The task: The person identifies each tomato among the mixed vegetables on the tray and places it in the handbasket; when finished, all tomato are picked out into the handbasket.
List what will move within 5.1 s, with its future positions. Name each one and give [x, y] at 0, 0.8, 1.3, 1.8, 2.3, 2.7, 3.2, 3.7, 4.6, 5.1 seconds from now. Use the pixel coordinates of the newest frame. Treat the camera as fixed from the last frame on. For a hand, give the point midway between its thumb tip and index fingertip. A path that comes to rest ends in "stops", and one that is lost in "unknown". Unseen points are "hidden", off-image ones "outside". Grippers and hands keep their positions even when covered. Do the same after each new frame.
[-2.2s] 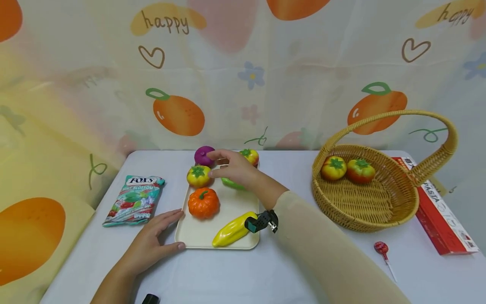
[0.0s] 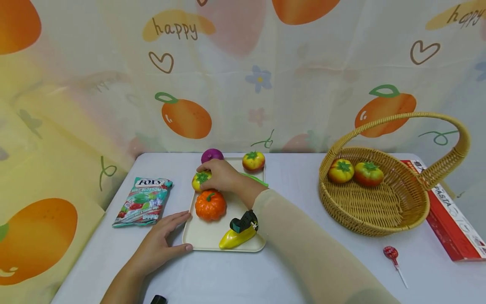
yellow-red toy tomato: [202, 181] [201, 182] [202, 182] [205, 177] [209, 171] [216, 176] [227, 182] [248, 189] [311, 197] [342, 194]
right hand: [195, 178] [193, 180] [193, 179] [195, 174] [200, 168] [207, 172] [217, 177] [239, 184] [302, 192] [331, 188]

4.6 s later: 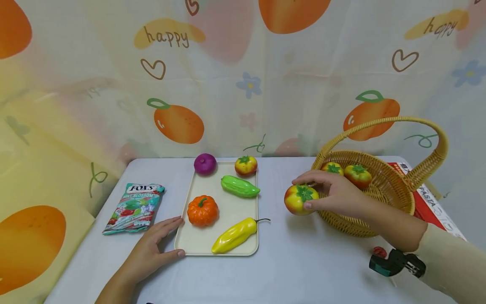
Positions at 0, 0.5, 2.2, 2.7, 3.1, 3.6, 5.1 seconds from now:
yellow-red toy tomato: [301, 199] [332, 196] [335, 201] [335, 201] [335, 200] [341, 204] [341, 204]
right hand: [292, 194] [321, 190] [325, 200] [325, 199] [326, 196] [330, 193] [331, 195]

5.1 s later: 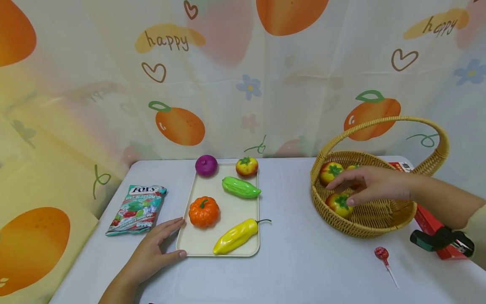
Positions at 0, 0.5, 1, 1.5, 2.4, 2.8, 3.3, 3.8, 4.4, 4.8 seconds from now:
right hand: [332, 195] [319, 204] [297, 202] [277, 192] [255, 173] [253, 165] [249, 162] [245, 161] [243, 164] [243, 164]

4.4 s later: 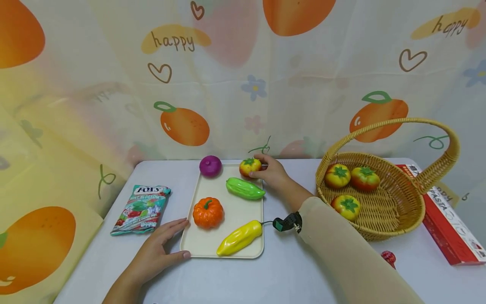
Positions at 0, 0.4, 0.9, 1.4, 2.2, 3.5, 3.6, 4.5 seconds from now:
yellow-red toy tomato: [251, 169] [250, 169] [253, 164] [254, 162] [262, 181] [302, 206] [308, 208] [363, 194]
right hand: [247, 165] [247, 165] [251, 160] [252, 159] [260, 176] [297, 202] [302, 204] [355, 192]

